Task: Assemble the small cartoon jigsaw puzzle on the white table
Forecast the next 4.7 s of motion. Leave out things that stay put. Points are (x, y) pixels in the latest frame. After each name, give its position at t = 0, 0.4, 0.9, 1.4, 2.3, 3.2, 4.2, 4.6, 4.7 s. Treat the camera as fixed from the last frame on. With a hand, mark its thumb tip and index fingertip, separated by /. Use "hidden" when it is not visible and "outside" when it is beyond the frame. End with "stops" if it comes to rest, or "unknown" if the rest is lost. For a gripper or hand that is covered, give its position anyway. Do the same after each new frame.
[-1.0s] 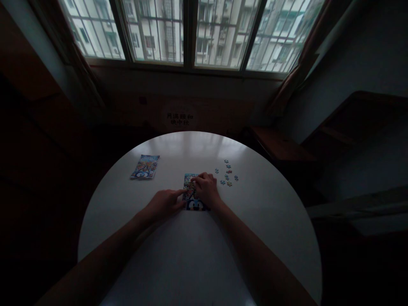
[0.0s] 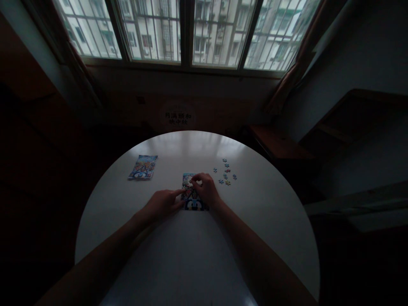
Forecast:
small multicolored jigsaw piece: (191, 180) (190, 181) (192, 179) (198, 177) (200, 181) stops
right hand: (192, 181)/(192, 182) (193, 180)/(192, 181) (194, 178)/(193, 179) (199, 176)/(198, 176) (200, 179)/(198, 180) (199, 183)/(198, 182) (203, 181)/(198, 181) stops

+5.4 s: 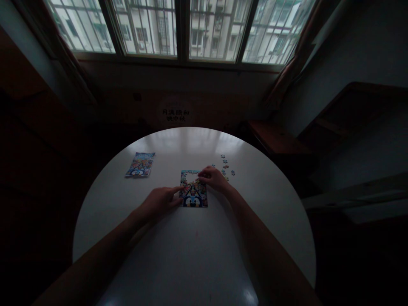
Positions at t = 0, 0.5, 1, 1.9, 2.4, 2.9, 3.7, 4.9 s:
small multicolored jigsaw piece: (198, 177) (197, 177) (197, 178) (198, 177) (198, 178) (199, 175) (189, 177) (233, 175)
right hand: (200, 178)/(198, 177) (198, 181)/(197, 179) (200, 179)/(198, 178) (200, 180)/(198, 179) (199, 180)/(198, 179) (200, 176)/(200, 174) (191, 178)/(188, 176) (232, 175)/(232, 172)

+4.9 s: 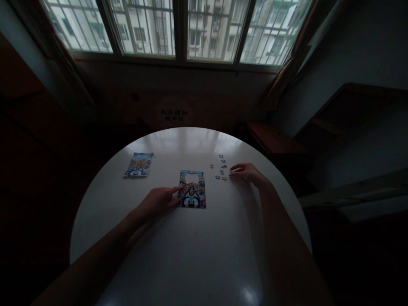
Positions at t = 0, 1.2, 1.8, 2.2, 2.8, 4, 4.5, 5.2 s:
yellowish jigsaw piece: (224, 178) (224, 179) (224, 179) (225, 179) (211, 170) (188, 178) stops
right hand: (230, 175)/(230, 172) (224, 180)/(226, 180) (223, 180)/(225, 179) (223, 180)/(225, 178) (210, 170)/(211, 169) (190, 179)/(187, 178) stops

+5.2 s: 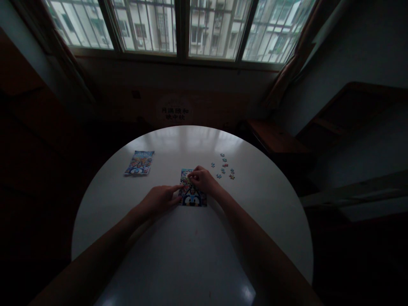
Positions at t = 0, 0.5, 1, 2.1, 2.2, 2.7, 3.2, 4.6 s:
reddish jigsaw piece: (226, 165) (226, 165) (226, 165) (226, 165) (226, 165) (226, 165) hidden (217, 158)
right hand: (191, 179)/(187, 178) (195, 179)/(187, 179) (204, 171)/(198, 172) (192, 181)/(187, 180) (191, 181)/(187, 181) (197, 174)/(191, 174) (218, 163)/(217, 159) (218, 160)/(219, 159)

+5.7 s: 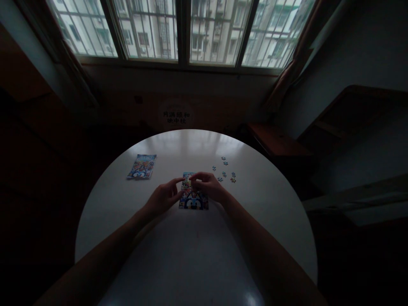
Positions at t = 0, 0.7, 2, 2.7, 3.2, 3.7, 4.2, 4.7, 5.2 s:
reddish jigsaw piece: (189, 178) (187, 183) (183, 187) (182, 186) (186, 187) (184, 188) (185, 186) (197, 174) (203, 169)
left hand: (184, 192)/(185, 180) (187, 195)/(187, 190) (182, 190)/(183, 190) (184, 195)/(181, 187) (185, 198)/(185, 189) (183, 194)/(184, 192) (183, 192)/(183, 193) (180, 186)/(179, 187) (180, 187)/(179, 188)
right hand: (192, 183)/(191, 180) (192, 194)/(187, 181) (190, 190)/(187, 185) (189, 193)/(184, 186) (187, 195)/(187, 192) (188, 192)/(186, 190) (189, 188)/(186, 185) (198, 175)/(196, 176) (205, 170)/(203, 170)

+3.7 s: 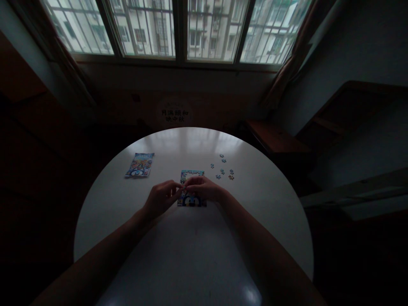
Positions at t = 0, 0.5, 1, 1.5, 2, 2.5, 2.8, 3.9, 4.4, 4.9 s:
reddish jigsaw piece: (183, 186) (184, 184) (195, 171) (202, 167) (201, 166) (200, 167) (200, 167) (179, 181) stops
left hand: (182, 191)/(182, 190) (181, 190)/(181, 191) (179, 184)/(178, 185) (178, 185)/(178, 186) (180, 186)/(179, 188) (180, 187)/(180, 187) (180, 187)/(179, 187) (177, 184)/(176, 185) stops
right hand: (187, 189)/(185, 187) (187, 185)/(184, 182) (197, 173)/(194, 174) (203, 167)/(201, 168) (203, 168)/(200, 169) (202, 168)/(200, 169) (202, 169)/(199, 170) (185, 184)/(183, 184) stops

